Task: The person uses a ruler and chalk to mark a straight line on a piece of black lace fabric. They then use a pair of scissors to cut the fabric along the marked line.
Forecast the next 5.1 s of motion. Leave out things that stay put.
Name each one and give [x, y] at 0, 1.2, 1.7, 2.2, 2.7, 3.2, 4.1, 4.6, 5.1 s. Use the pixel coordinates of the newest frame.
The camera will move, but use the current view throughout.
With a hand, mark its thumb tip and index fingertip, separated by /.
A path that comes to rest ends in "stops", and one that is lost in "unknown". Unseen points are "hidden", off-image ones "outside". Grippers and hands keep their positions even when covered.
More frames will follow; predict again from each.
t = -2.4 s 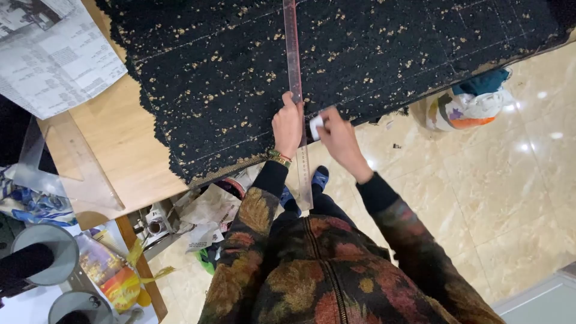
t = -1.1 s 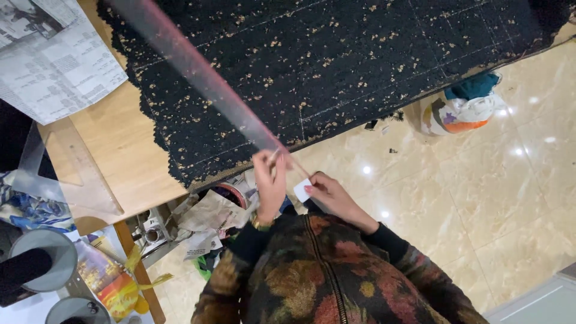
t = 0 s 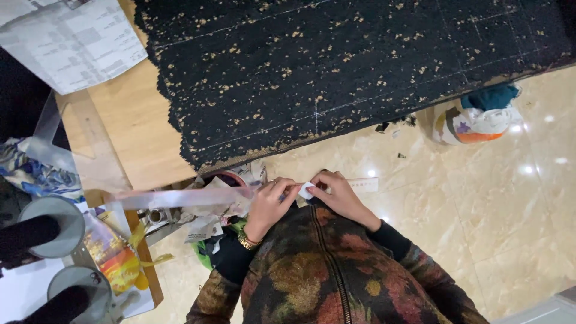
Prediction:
long clear ruler with red edge: [243, 193] [270, 189] [336, 132] [328, 130] [323, 131] [319, 132] [298, 138] [311, 133] [321, 130]
white square tailor's chalk: [306, 190] [330, 178] [392, 111] [383, 101] [378, 103] [359, 98] [254, 139] [381, 97] [438, 94]
left hand: [299, 185]/[297, 189] [321, 178]/[320, 178] [282, 158]/[269, 148] [259, 159]/[238, 154] [247, 157]/[226, 155] [255, 147]/[224, 156] [266, 146]/[226, 157] [268, 143]/[226, 157] [219, 159]/[198, 170]
right hand: [305, 188]/[312, 190] [331, 176]/[334, 178] [396, 109]/[396, 110] [385, 98]/[387, 101] [380, 100]/[383, 102] [362, 95]/[363, 93] [256, 139]/[253, 135] [385, 94]/[386, 91] [439, 92]/[440, 93]

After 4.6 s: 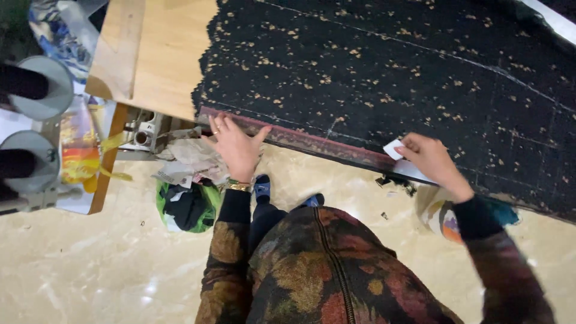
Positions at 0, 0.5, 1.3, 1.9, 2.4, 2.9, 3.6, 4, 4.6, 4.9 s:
long clear ruler with red edge: [315, 144] [325, 147] [332, 149] [337, 149] [352, 158] [413, 170] [414, 173] [418, 173] [416, 174] [411, 173]
white square tailor's chalk: [393, 149] [444, 178] [480, 177] [466, 182] [492, 186] [534, 190] [534, 199] [541, 200] [537, 200] [535, 199]
left hand: [272, 130]/[228, 120] [222, 119]/[198, 116] [263, 127]/[256, 127] [218, 121]/[206, 111] [252, 130]/[242, 127] [309, 148]/[298, 142] [314, 150]/[300, 140] [316, 152]/[302, 142] [312, 152]/[298, 145] [311, 152]/[297, 145]
right hand: [398, 149]/[400, 147] [446, 176]/[446, 178] [481, 176]/[476, 182] [469, 181]/[465, 186] [494, 189]/[493, 196] [540, 191]/[536, 205] [541, 197]/[533, 201] [546, 200]/[542, 206] [542, 201]/[537, 205] [541, 201]/[537, 204]

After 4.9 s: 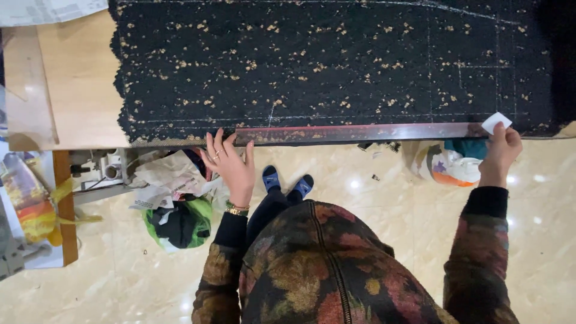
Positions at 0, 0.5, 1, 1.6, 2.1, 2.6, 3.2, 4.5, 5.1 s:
long clear ruler with red edge: [363, 132] [365, 129] [362, 131] [365, 129] [363, 130] [362, 129] [363, 131] [377, 129] [395, 131]
white square tailor's chalk: [496, 123] [471, 151] [454, 138] [435, 124] [265, 118] [366, 117] [355, 116] [491, 138] [511, 130]
left hand: [250, 141]/[236, 137] [312, 163]/[311, 140] [310, 163]/[311, 135] [308, 165]/[311, 134] [310, 169]/[307, 140] [311, 173]/[313, 135] [379, 166]/[380, 137] [442, 170]/[449, 134] [435, 164]/[443, 131]
right hand: [502, 123]/[499, 128] [476, 149]/[471, 159] [461, 137]/[458, 141] [439, 125]/[442, 127] [265, 116]/[265, 114] [367, 121]/[372, 123] [355, 115]/[357, 114] [489, 138]/[495, 136] [516, 129]/[517, 129]

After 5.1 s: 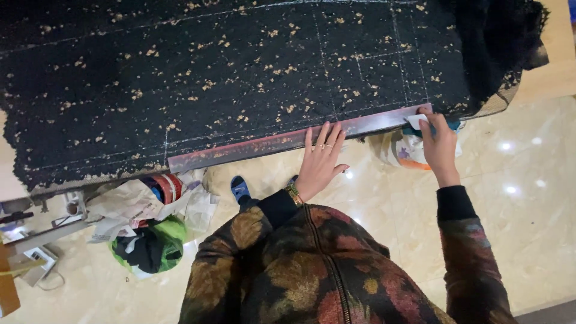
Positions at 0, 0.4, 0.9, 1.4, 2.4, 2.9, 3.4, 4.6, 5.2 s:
white square tailor's chalk: [417, 121] [418, 122] [418, 120] [418, 123] [379, 116] [327, 120] [432, 91] [479, 97] [429, 128]
left hand: [347, 167]/[344, 133] [348, 165]/[345, 132] [347, 167]/[346, 131] [348, 167]/[347, 132] [353, 167]/[345, 132] [350, 179]/[349, 136] [356, 171]/[351, 131] [401, 147]/[403, 115] [369, 141]/[374, 120]
right hand: [421, 120]/[422, 119] [421, 121]/[423, 120] [421, 119]/[423, 119] [421, 121]/[424, 121] [384, 115]/[385, 111] [326, 118]/[330, 120] [436, 91]/[443, 93] [483, 95]/[489, 96] [430, 128]/[433, 125]

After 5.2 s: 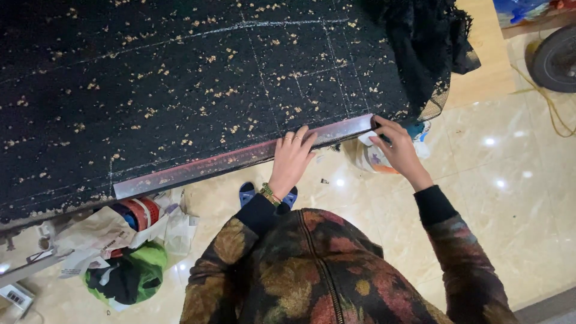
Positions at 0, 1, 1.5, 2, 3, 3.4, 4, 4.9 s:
long clear ruler with red edge: [248, 157] [248, 156] [247, 156] [248, 155] [248, 204] [208, 203] [133, 227] [134, 213]
white square tailor's chalk: [369, 138] [370, 119] [353, 116] [395, 111] [286, 191] [244, 189] [172, 208] [183, 197]
left hand: [313, 154]/[314, 134] [334, 155]/[337, 133] [344, 158]/[347, 127] [342, 151]/[343, 125] [278, 188]/[268, 184] [183, 214]/[168, 217] [56, 254]/[54, 260] [128, 202]/[121, 211]
right hand: [370, 138]/[373, 134] [373, 118]/[377, 117] [355, 114]/[359, 114] [399, 112]/[403, 112] [288, 192]/[293, 188] [247, 189]/[252, 186] [172, 209]/[181, 208] [185, 198]/[192, 199]

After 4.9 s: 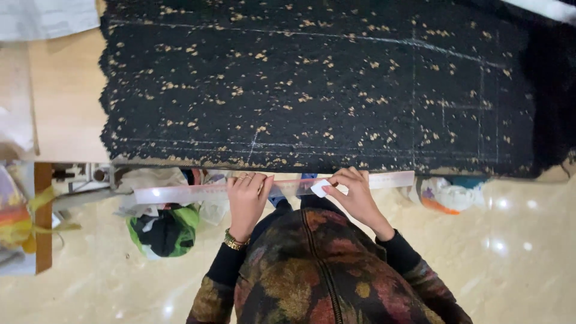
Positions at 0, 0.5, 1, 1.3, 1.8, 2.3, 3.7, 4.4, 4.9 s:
long clear ruler with red edge: [275, 188] [273, 176] [278, 171] [282, 166] [291, 159] [266, 159] [226, 129] [279, 8] outside
white square tailor's chalk: [320, 187] [318, 166] [319, 160] [325, 158] [336, 151] [310, 142] [272, 131] [327, 8] outside
left hand: [273, 177]/[266, 183] [268, 165]/[260, 174] [270, 160]/[265, 169] [277, 155]/[272, 164] [288, 148]/[282, 155] [263, 148]/[256, 157] [226, 121]/[221, 119] [246, 148]/[229, 129] [226, 172]/[205, 166]
right hand: [323, 189]/[328, 191] [321, 165]/[326, 166] [323, 158]/[326, 159] [329, 156]/[333, 158] [339, 148]/[344, 153] [313, 141]/[319, 143] [275, 129]/[280, 135] [331, 4]/[333, 9] outside

